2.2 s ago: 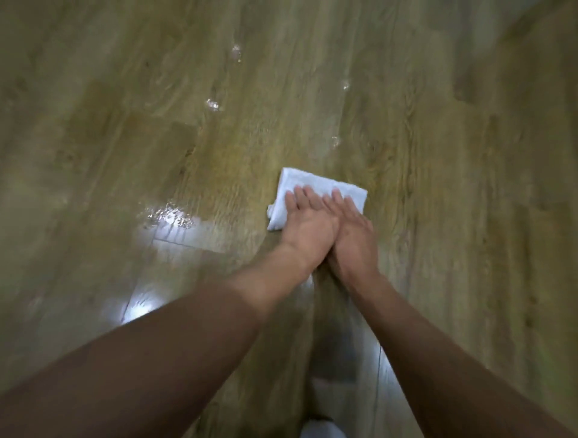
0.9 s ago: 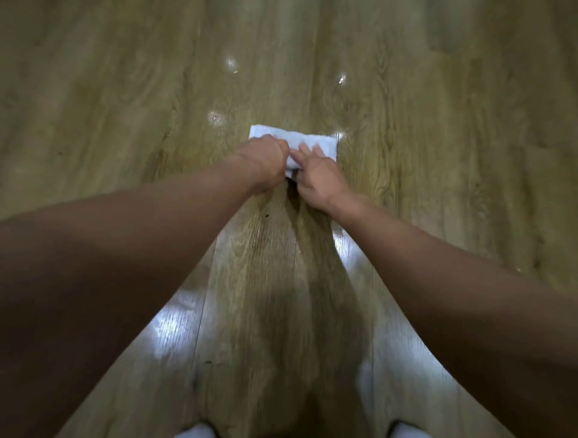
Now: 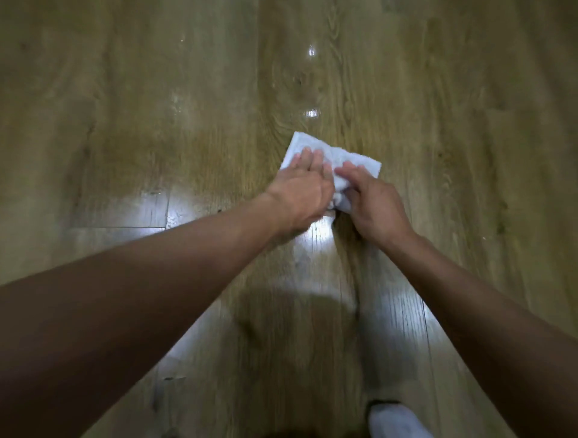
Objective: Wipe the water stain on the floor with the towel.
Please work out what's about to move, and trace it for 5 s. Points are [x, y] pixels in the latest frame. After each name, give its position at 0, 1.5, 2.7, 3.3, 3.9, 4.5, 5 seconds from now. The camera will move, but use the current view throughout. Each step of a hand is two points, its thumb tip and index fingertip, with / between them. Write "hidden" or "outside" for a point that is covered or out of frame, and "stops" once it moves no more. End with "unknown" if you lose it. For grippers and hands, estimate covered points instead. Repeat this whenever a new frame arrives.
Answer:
white folded towel: [331, 173] [408, 210] [412, 157] [442, 176] [490, 214] [506, 193] [517, 181]
left hand: [320, 191]/[323, 155] [399, 218]/[409, 194] [395, 164]/[400, 136] [425, 183]/[431, 157] [471, 224]/[486, 201] [492, 198]/[502, 176] [497, 185]/[519, 164]
right hand: [341, 190]/[341, 164] [427, 223]/[408, 194] [408, 169]/[403, 142] [441, 196]/[437, 173] [505, 238]/[494, 214] [512, 217]/[508, 189] [527, 203]/[520, 177]

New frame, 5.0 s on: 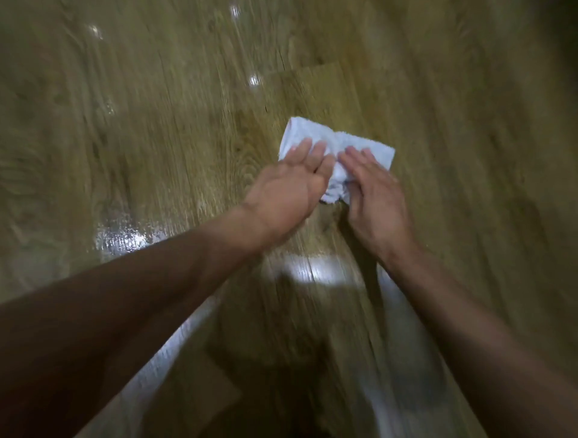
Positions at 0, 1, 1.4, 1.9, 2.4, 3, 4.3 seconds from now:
white folded towel: [336, 162] [440, 179] [458, 239] [442, 264] [428, 294] [408, 229] [212, 273]
left hand: [309, 174]/[332, 139] [417, 182]/[442, 155] [425, 245]/[466, 221] [411, 271]/[445, 243] [392, 291]/[425, 267] [375, 224]/[412, 197] [173, 301]/[190, 256]
right hand: [354, 185]/[343, 153] [448, 203]/[448, 170] [461, 268]/[464, 238] [445, 298]/[450, 257] [423, 329]/[433, 289] [392, 251]/[409, 214] [219, 305]/[216, 266]

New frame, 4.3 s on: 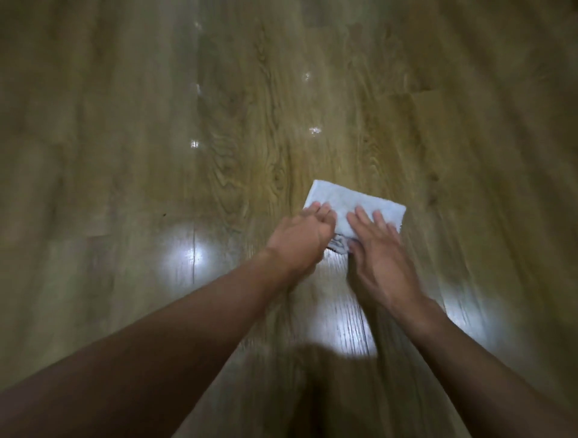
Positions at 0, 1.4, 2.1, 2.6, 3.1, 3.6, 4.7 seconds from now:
white folded towel: [350, 216] [132, 237] [87, 253] [48, 277] [8, 299] [14, 304] outside
left hand: [320, 232]/[335, 202] [122, 269]/[109, 244] [65, 285]/[59, 259] [26, 306]/[21, 286] outside outside outside
right hand: [353, 240]/[350, 214] [141, 257]/[145, 244] [121, 269]/[93, 255] [85, 291]/[55, 277] [36, 310]/outside [43, 312]/[5, 302] outside

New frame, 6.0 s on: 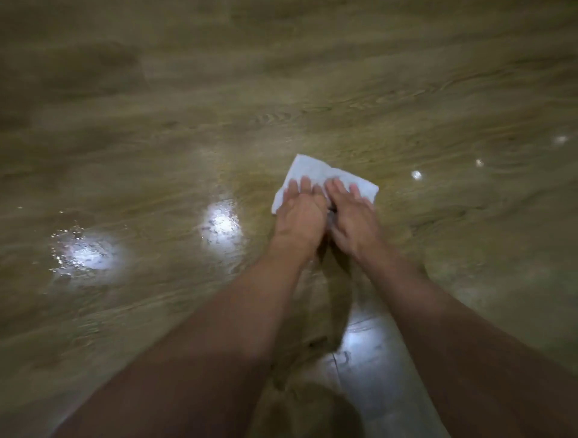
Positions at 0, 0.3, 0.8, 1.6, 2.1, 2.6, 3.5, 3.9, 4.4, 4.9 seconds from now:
white folded towel: [323, 191] [347, 241] [364, 295] [400, 336] [442, 394] outside outside outside outside outside
left hand: [320, 202]/[319, 181] [339, 255]/[339, 225] [353, 316]/[353, 282] [384, 351]/[379, 318] [412, 400]/[421, 372] outside outside outside outside outside
right hand: [327, 217]/[327, 180] [360, 256]/[352, 230] [384, 324]/[362, 291] [392, 359]/[388, 326] [433, 420]/[435, 386] outside outside outside outside outside

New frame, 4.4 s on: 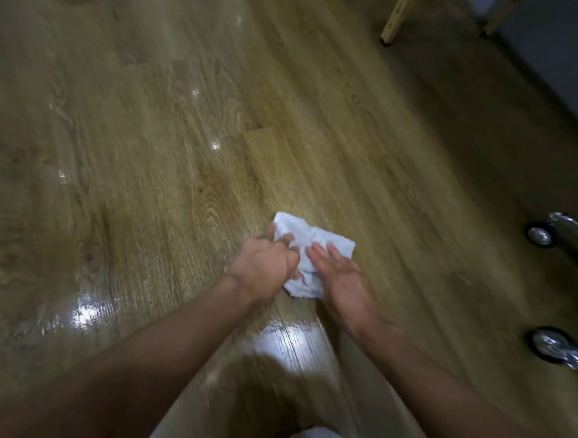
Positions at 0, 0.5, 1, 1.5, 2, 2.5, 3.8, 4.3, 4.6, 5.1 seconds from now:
white folded towel: [309, 256] [363, 256] [380, 290] [404, 254] [379, 285] [354, 290] [309, 238] [288, 253] [280, 292] [245, 294]
left hand: [297, 266]/[294, 245] [352, 261]/[363, 243] [367, 257]/[367, 237] [386, 278]/[386, 262] [369, 291]/[377, 273] [343, 309]/[341, 294] [288, 245]/[288, 237] [272, 265]/[271, 249] [287, 318]/[274, 289] [247, 329]/[233, 292]
right hand: [323, 279]/[307, 245] [377, 275]/[366, 245] [403, 274]/[406, 248] [427, 290]/[424, 279] [380, 292]/[381, 272] [353, 296]/[353, 275] [294, 243]/[294, 214] [289, 270]/[290, 237] [292, 321]/[283, 287] [261, 330]/[252, 286]

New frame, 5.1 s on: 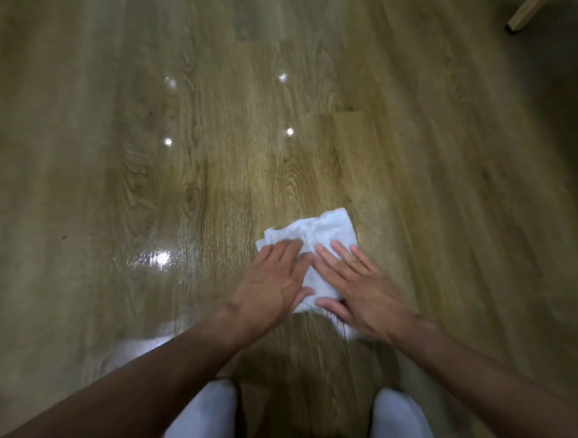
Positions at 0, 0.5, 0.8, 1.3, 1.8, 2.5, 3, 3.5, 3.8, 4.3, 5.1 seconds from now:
white folded towel: [309, 260] [263, 275] [208, 253] [137, 275] [59, 291] outside outside outside outside outside outside
left hand: [305, 291]/[298, 256] [252, 318]/[244, 278] [197, 269]/[196, 235] [119, 299]/[115, 258] [67, 316]/[41, 292] outside outside outside outside outside [4, 240]/outside
right hand: [318, 295]/[316, 255] [282, 315]/[273, 273] [223, 279]/[213, 242] [158, 291]/[145, 267] [78, 307]/[66, 286] [40, 316]/[18, 306] outside outside outside outside [18, 237]/[15, 214]

